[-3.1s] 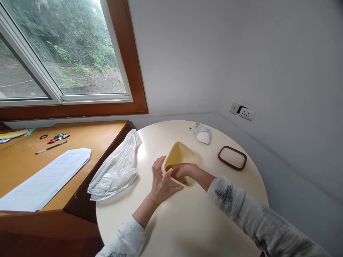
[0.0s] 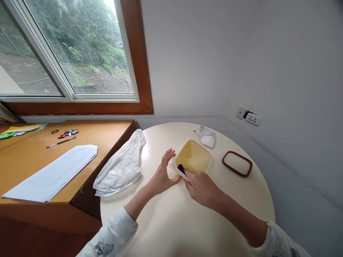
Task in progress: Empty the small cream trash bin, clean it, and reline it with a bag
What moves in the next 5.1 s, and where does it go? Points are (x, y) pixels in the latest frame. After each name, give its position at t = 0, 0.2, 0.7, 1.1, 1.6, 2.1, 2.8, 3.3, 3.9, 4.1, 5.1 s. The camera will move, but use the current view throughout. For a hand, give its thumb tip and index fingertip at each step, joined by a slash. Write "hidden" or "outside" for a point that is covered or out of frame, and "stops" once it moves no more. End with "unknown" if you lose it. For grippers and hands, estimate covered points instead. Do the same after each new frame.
small cream trash bin: (193, 159) (187, 162) (188, 169) (189, 171) (189, 169) (188, 167) (186, 156) (180, 159) (188, 166) (187, 163) (183, 162)
purple cloth: (182, 169) (174, 171) (176, 176) (180, 166) (187, 181) (179, 170) (181, 169) (174, 173) (181, 170) (183, 169) (195, 137)
left hand: (180, 179)/(172, 151) (183, 182)/(165, 157) (183, 190)/(173, 160) (186, 190)/(175, 161) (183, 189)/(176, 157) (183, 188)/(177, 155) (177, 175)/(167, 150) (178, 176)/(162, 153) (181, 181)/(173, 156) (180, 179)/(172, 153) (182, 183)/(168, 153)
right hand: (186, 180)/(180, 171) (173, 178)/(171, 176) (179, 183)/(182, 187) (183, 176)/(182, 175) (192, 187)/(192, 195) (180, 175)/(185, 178) (188, 176)/(179, 169) (180, 177)/(178, 186) (181, 180)/(179, 176) (191, 177)/(189, 174) (195, 137)/(192, 140)

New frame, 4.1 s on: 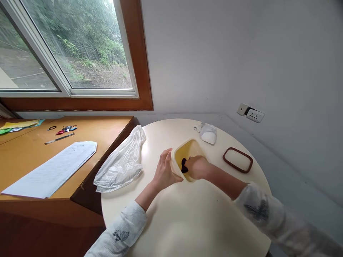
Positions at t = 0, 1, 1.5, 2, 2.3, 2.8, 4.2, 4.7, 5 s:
small cream trash bin: (189, 159) (185, 158) (186, 152) (177, 152) (177, 156) (177, 159) (174, 153) (170, 152) (170, 153)
purple cloth: (184, 166) (197, 133) (162, 147) (171, 170) (213, 147) (181, 136) (213, 161) (188, 164) (196, 166)
left hand: (181, 175)/(173, 150) (183, 179)/(170, 150) (182, 175)/(167, 148) (178, 172)/(163, 147) (178, 174)/(165, 148) (177, 176)/(165, 148) (166, 164)/(161, 149) (173, 167)/(154, 148) (177, 164)/(150, 144)
right hand: (192, 173)/(190, 171) (197, 133)/(194, 136) (164, 155)/(154, 147) (182, 179)/(167, 171) (212, 141)/(210, 146) (183, 135)/(179, 139) (218, 155)/(215, 153) (192, 160)/(186, 162) (201, 160)/(196, 161)

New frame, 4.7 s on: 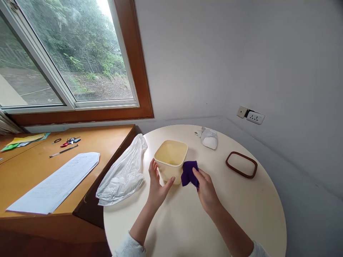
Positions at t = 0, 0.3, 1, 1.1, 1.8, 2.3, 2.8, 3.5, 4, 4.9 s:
small cream trash bin: (171, 161) (171, 162) (174, 163) (172, 161) (171, 159) (171, 158) (170, 154) stops
purple cloth: (190, 173) (198, 175) (202, 179) (207, 181) (221, 179) (234, 170) (237, 177) (197, 224) (201, 207) (175, 180)
brown bin rim ring: (242, 165) (242, 165) (242, 165) (242, 165) (242, 165) (243, 164) (232, 159) (181, 193) (176, 197) (175, 201)
left hand: (174, 177)/(154, 158) (178, 174)/(151, 154) (166, 171)/(154, 153) (160, 167)/(152, 154) (169, 174)/(160, 164) (177, 178)/(157, 161) (168, 167)/(151, 152) (169, 176)/(184, 170) (169, 177)/(180, 168) (171, 176)/(184, 172)
right hand: (193, 169)/(187, 171) (203, 168)/(197, 169) (206, 169)/(201, 168) (210, 171)/(205, 170) (222, 168)/(216, 168) (233, 172)/(233, 171) (230, 169)/(231, 168) (193, 226)/(183, 218) (195, 191)/(192, 194) (176, 180)/(174, 176)

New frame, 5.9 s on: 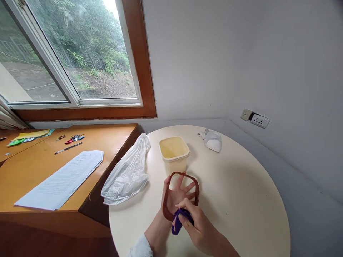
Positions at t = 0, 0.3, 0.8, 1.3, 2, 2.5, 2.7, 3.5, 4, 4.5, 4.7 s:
purple cloth: (181, 219) (196, 199) (192, 175) (184, 180) (195, 180) (192, 193) (194, 195) (179, 221) (193, 201) (188, 182) (177, 184)
brown bin rim ring: (181, 197) (182, 200) (183, 201) (182, 202) (186, 201) (178, 199) (174, 197) (171, 198) (173, 201) (180, 210) (180, 213)
left hand: (172, 175)/(187, 172) (173, 176)/(189, 172) (175, 177)/(195, 179) (175, 182)/(189, 178) (177, 188)/(185, 177) (163, 187)/(171, 177) (160, 187)/(165, 177) (156, 194)/(158, 181) (158, 186)/(162, 185) (164, 185)/(171, 188) (168, 185)/(174, 187)
right hand: (180, 215)/(177, 217) (199, 185)/(197, 189) (196, 170)/(191, 167) (182, 182)/(180, 179) (195, 175)/(193, 174) (194, 191)/(191, 187) (193, 196)/(189, 192) (177, 230)/(169, 214) (191, 204)/(187, 198) (189, 176)/(187, 176) (175, 183)/(173, 183)

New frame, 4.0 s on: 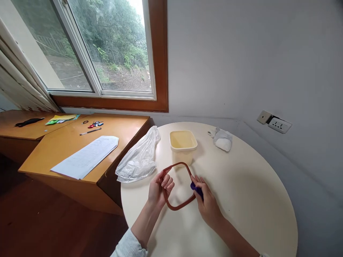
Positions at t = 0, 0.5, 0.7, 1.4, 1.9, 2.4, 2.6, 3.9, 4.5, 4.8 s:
purple cloth: (197, 190) (194, 172) (183, 171) (175, 200) (197, 200) (199, 181) (197, 189) (204, 211) (221, 181) (233, 170)
brown bin rim ring: (178, 186) (184, 195) (184, 198) (186, 192) (179, 191) (180, 196) (178, 189) (186, 186) (182, 184) (182, 183)
left hand: (166, 171)/(169, 170) (171, 171)/(177, 175) (175, 172)/(181, 175) (176, 173)/(182, 171) (171, 174)/(176, 171) (169, 176)/(170, 175) (167, 172)/(164, 174) (170, 175)/(174, 178) (169, 175)/(172, 181) (168, 175)/(171, 180)
right hand: (195, 192)/(192, 186) (196, 166)/(194, 166) (182, 171)/(180, 170) (174, 201)/(171, 199) (195, 189)/(195, 192) (201, 176)/(199, 174) (197, 190)/(194, 187) (195, 195)/(197, 200) (219, 174)/(216, 169) (236, 162)/(232, 157)

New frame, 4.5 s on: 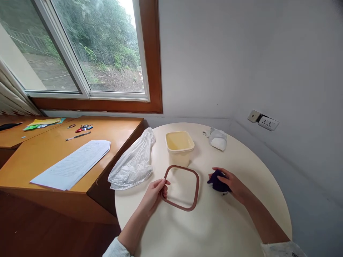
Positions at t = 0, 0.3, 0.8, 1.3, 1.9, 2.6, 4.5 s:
purple cloth: (219, 182) (230, 170) (231, 170) (235, 171) stops
brown bin rim ring: (181, 188) (181, 187) (182, 188) (186, 186) (226, 165) (236, 172) (242, 175)
large white plastic bag: (133, 163) (133, 163) (133, 163) (133, 163) (133, 163) (133, 163) (179, 206)
left hand: (167, 180)/(170, 185) (166, 179)/(169, 185) (166, 180)/(170, 185) (171, 188)/(174, 189) (174, 192)/(181, 189) (174, 191)/(180, 190) (170, 189)/(176, 182)
right hand: (217, 174)/(213, 169) (232, 162)/(228, 156) (233, 173)/(228, 170) (200, 186)/(199, 182) (238, 172)/(238, 167) (247, 175)/(246, 174) unknown

